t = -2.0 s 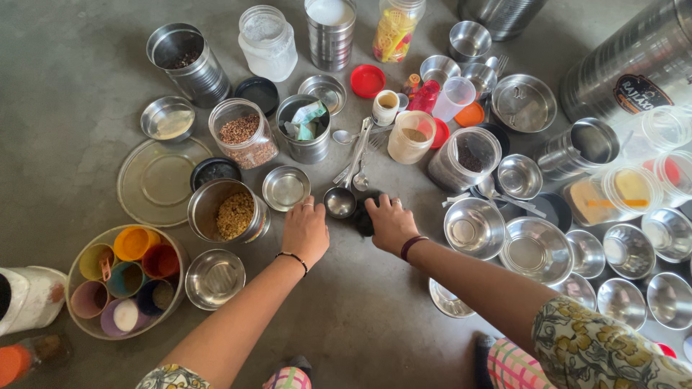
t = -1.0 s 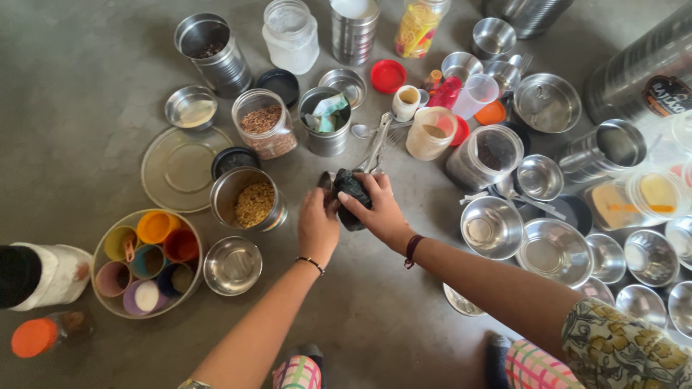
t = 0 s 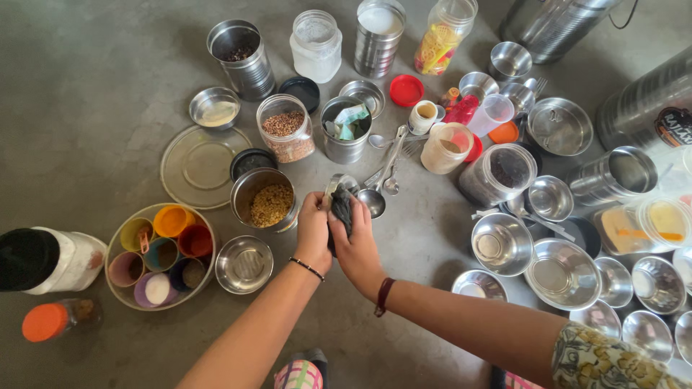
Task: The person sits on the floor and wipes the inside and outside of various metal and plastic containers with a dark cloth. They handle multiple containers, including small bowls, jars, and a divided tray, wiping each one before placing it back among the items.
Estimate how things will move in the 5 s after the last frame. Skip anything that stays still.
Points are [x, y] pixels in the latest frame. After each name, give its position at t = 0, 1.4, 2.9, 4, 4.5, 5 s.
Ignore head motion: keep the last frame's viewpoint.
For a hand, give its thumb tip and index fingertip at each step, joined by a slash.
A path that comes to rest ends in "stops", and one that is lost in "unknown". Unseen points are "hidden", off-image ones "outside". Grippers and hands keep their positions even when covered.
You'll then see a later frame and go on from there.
dark cloth: [341, 212] [345, 198] [337, 210] [342, 205] [334, 208] [316, 208]
small flat steel lid: [338, 190] [336, 212] [334, 222] [333, 220] [329, 202] [311, 186]
left hand: [326, 198]/[333, 199] [318, 189]/[342, 186] [320, 185]/[343, 194] [316, 185]/[341, 195] [315, 176]/[330, 181] [292, 174]/[313, 169]
right hand: [336, 215]/[347, 196] [334, 196]/[339, 192] [343, 228]/[323, 206] [347, 227]/[320, 208] [334, 213]/[341, 200] [317, 184]/[309, 185]

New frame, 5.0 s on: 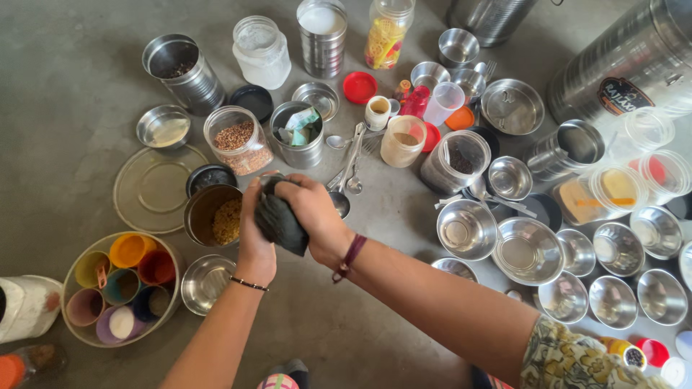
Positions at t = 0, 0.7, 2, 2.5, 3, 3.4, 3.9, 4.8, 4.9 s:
dark cloth: [280, 217] [299, 246] [298, 226] [284, 223] [301, 195] [280, 225] [372, 239] [390, 239] [390, 239]
small flat steel lid: [272, 194] [283, 206] [283, 208] [285, 190] [283, 209] [273, 192] [284, 203] [303, 112] [302, 114]
left hand: [251, 185]/[273, 177] [258, 173]/[288, 179] [267, 181]/[292, 182] [262, 167]/[291, 176] [263, 176]/[296, 185] [258, 169]/[273, 169] [259, 176]/[289, 184] [322, 126]/[308, 94] [322, 127]/[308, 96]
right hand: [278, 192]/[271, 194] [289, 248]/[281, 219] [294, 234]/[300, 211] [288, 234]/[281, 207] [312, 222]/[302, 215] [275, 225]/[273, 205] [360, 241]/[356, 226] [349, 188]/[350, 185] [350, 187]/[349, 182]

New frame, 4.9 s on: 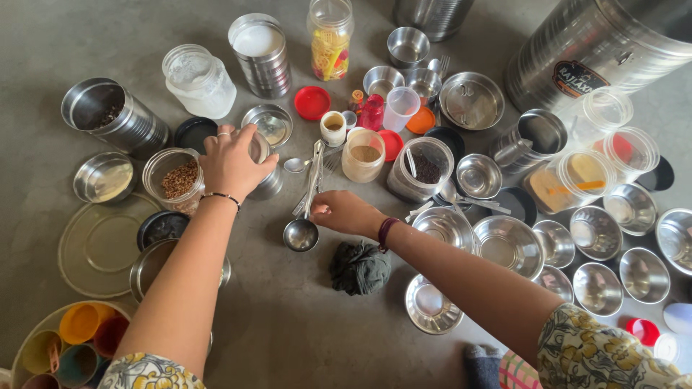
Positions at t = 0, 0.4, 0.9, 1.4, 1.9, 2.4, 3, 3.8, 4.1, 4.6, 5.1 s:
small flat steel lid: [251, 148] [267, 175] [275, 189] [271, 191] [269, 189] [266, 192] [271, 196] outside outside outside outside
steel canister holding green packets: [263, 179] [279, 196] [282, 203] [278, 205] [276, 204] [274, 205] [277, 207] [47, 303] outside outside outside
left hand: [274, 158]/[255, 128] [292, 182]/[267, 150] [302, 212]/[278, 160] [299, 208]/[278, 160] [302, 206]/[276, 160] [301, 205]/[274, 158] [297, 220]/[242, 173] [76, 318]/outside outside outside [1, 337]/outside
right hand: [314, 218]/[313, 211] [310, 226]/[308, 195] [314, 205]/[294, 174] [308, 209]/[289, 169] [318, 218]/[291, 171] [316, 223]/[288, 174] [282, 203]/[290, 174] [34, 313]/[26, 243] outside [11, 350]/outside [27, 344]/outside

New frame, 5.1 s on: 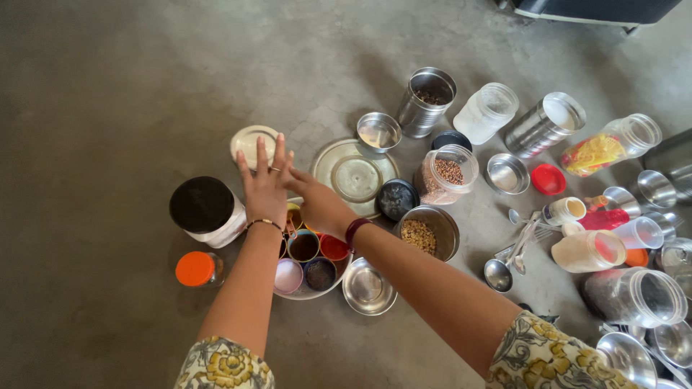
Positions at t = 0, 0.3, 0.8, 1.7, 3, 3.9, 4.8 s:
dark cloth: [540, 318] [540, 318] [540, 318] [540, 318] [480, 305] [560, 288] [566, 271]
bowl-shaped steel lid: [370, 286] [370, 286] [370, 286] [370, 286] [371, 283] [517, 268] [586, 276]
left hand: [276, 189]/[288, 154] [256, 177]/[251, 154] [397, 190]/[401, 176] [508, 298]/[509, 291] [393, 289]/[397, 277] [491, 264]/[498, 257] [552, 263]/[559, 276]
right hand: [305, 209]/[279, 183] [293, 224]/[271, 189] [421, 222]/[403, 187] [525, 341]/[514, 293] [476, 312]/[464, 288] [528, 304]/[545, 272] [582, 244]/[561, 235]

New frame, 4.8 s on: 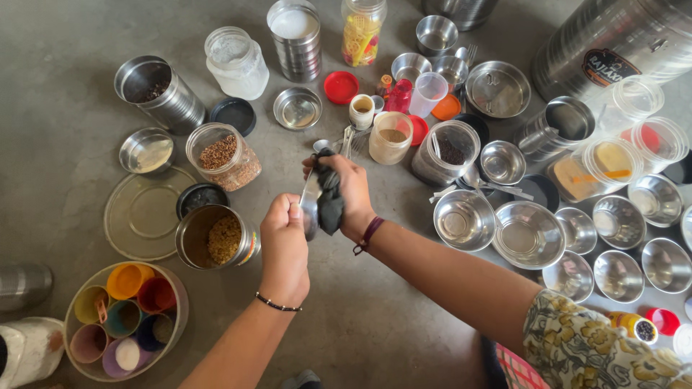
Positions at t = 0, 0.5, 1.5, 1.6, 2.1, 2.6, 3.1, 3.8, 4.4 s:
dark cloth: [329, 194] [318, 221] [275, 212] [272, 210] [287, 201] [336, 220] [318, 188] [296, 193] [305, 204]
bowl-shaped steel lid: [310, 205] [312, 203] [266, 224] [262, 223] [274, 211] [300, 196] [316, 214] [293, 222] [283, 219]
left hand: [297, 204]/[308, 212] [300, 214]/[308, 213] [269, 227]/[262, 215] [269, 225]/[263, 212] [273, 234]/[259, 241] [309, 241]/[314, 232] [298, 200]/[291, 214] [258, 186]/[266, 195] [272, 208]/[250, 192]
right hand: [327, 161]/[312, 163] [330, 190]/[319, 197] [266, 236]/[255, 204] [264, 232]/[254, 199] [280, 199]/[280, 177] [313, 182]/[294, 192] [314, 160]/[309, 161] [270, 192]/[284, 189] [294, 175]/[281, 186]

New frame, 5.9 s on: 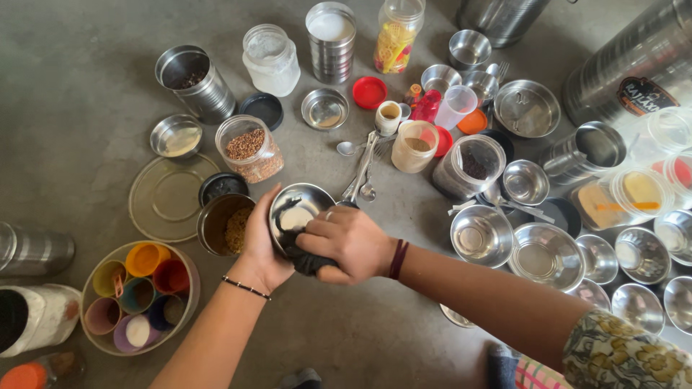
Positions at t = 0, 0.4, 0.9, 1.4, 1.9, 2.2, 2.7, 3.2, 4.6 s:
dark cloth: [303, 247] [314, 216] [291, 233] [297, 235] [319, 248] [323, 264] [341, 234] stops
bowl-shaped steel lid: [301, 219] [312, 225] [295, 212] [293, 217] [262, 214] [238, 213] [239, 218] [260, 221] [271, 224]
steel canister holding yellow grains: [227, 225] [227, 225] [227, 225] [227, 225] [227, 225] [227, 225] [240, 237] [260, 238] [272, 240]
left hand: [276, 189]/[311, 197] [285, 193]/[314, 198] [269, 182]/[290, 190] [276, 187]/[293, 193] [254, 183]/[266, 174] [254, 211]/[237, 182] [263, 226]/[239, 188] [284, 231]/[260, 195] [285, 257]/[281, 197]
right hand: [319, 274]/[300, 243] [321, 233]/[305, 210] [290, 240]/[283, 224] [294, 243]/[295, 232] [320, 259]/[318, 243] [290, 252]/[281, 221] [264, 260]/[269, 195] [276, 264]/[283, 196] [279, 262]/[285, 199]

